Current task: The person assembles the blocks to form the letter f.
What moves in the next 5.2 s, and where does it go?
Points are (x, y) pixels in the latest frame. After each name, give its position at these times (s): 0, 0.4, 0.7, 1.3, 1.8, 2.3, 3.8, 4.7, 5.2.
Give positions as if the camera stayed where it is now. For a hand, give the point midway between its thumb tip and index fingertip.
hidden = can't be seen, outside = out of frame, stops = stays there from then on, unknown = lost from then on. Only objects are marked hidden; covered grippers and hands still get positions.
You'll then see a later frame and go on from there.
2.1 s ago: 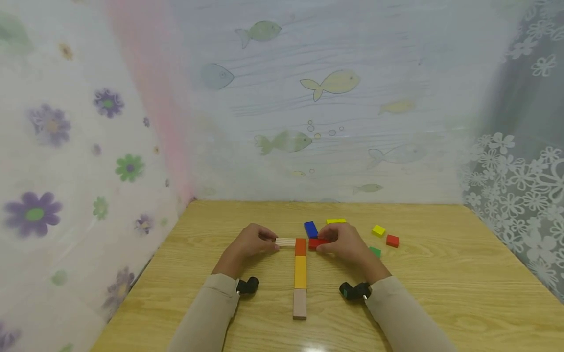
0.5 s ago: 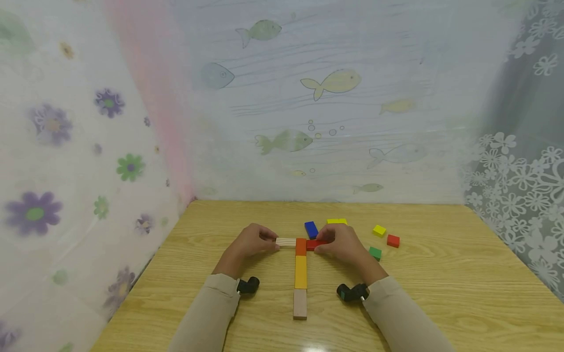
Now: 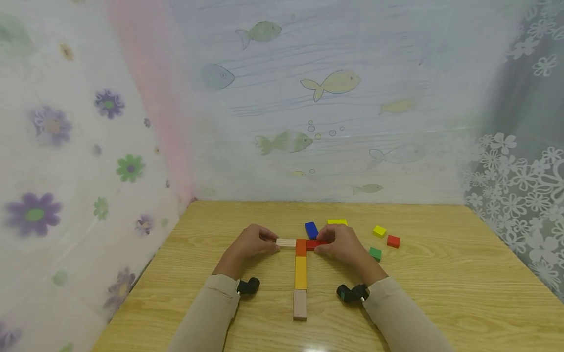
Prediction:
right hand: (313, 245) (312, 245) (313, 246) (313, 238) (311, 234) (309, 227) (301, 229) stops

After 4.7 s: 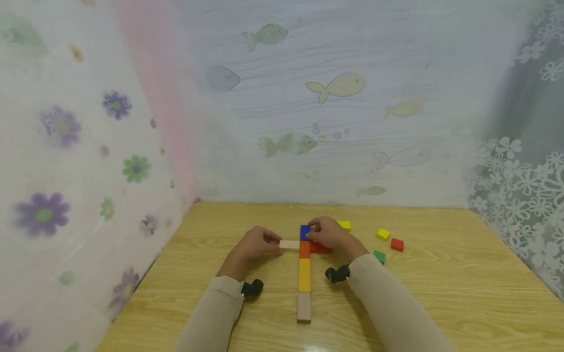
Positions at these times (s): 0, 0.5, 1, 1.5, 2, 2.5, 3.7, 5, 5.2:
long yellow block: (343, 225) (343, 225) (343, 225) (343, 225) (343, 225) (338, 221) (334, 218) (313, 216) (312, 217)
right hand: (304, 230) (304, 231) (305, 229) (318, 215) (333, 217) (341, 223) (339, 217) (318, 216) (317, 216)

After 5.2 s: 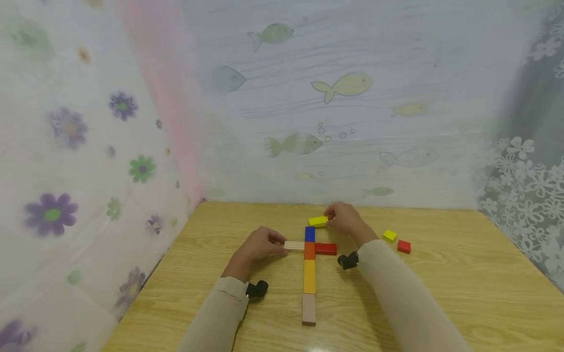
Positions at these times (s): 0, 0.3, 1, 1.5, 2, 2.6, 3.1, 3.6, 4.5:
right hand: (323, 220) (322, 220) (322, 221) (322, 222) (323, 221) (338, 217) (364, 217) (381, 222) (386, 235)

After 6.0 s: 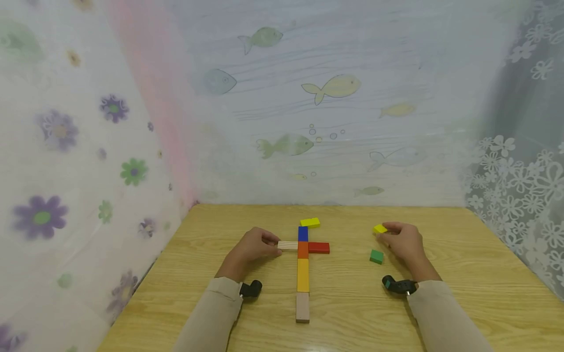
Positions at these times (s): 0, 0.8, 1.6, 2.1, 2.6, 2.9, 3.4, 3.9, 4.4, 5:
small yellow block: (380, 229) (373, 218) (347, 218) (336, 223) (330, 223) (328, 222) stops
right hand: (377, 229) (368, 220) (344, 220) (334, 224) (328, 224) (326, 225) (324, 224) (324, 224) (327, 223) (363, 224)

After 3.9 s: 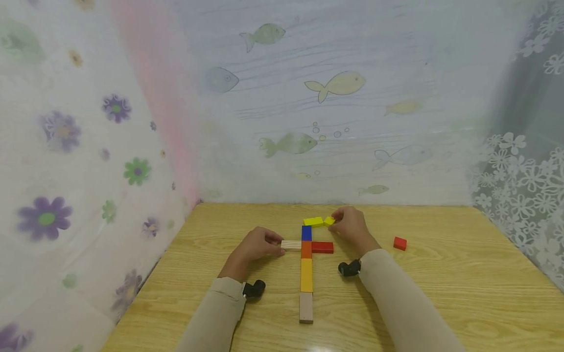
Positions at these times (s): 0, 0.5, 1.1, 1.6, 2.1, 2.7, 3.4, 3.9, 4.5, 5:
small red block: (400, 243) (400, 243) (400, 243) (400, 243) (400, 243) (398, 240) (397, 239) (397, 239) (395, 233) (395, 233)
right hand: (327, 223) (330, 222) (367, 223) (382, 229) (390, 233) (388, 238) (391, 237) (390, 237) (391, 231) (390, 230)

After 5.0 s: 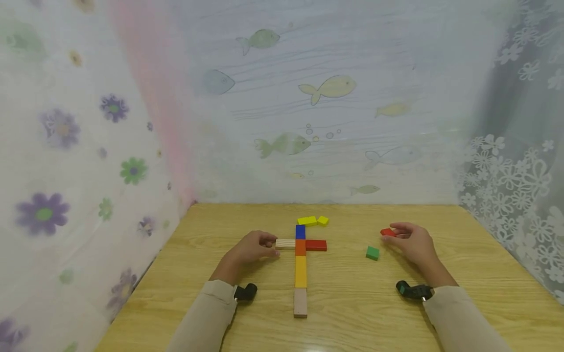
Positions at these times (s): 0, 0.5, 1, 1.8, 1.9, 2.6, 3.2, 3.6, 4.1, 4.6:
small red block: (388, 233) (381, 228) (364, 223) (343, 226) (341, 226) (336, 230) stops
right hand: (383, 230) (374, 227) (358, 223) (337, 226) (335, 226) (330, 230) (331, 228) (352, 234) (372, 254) (360, 249)

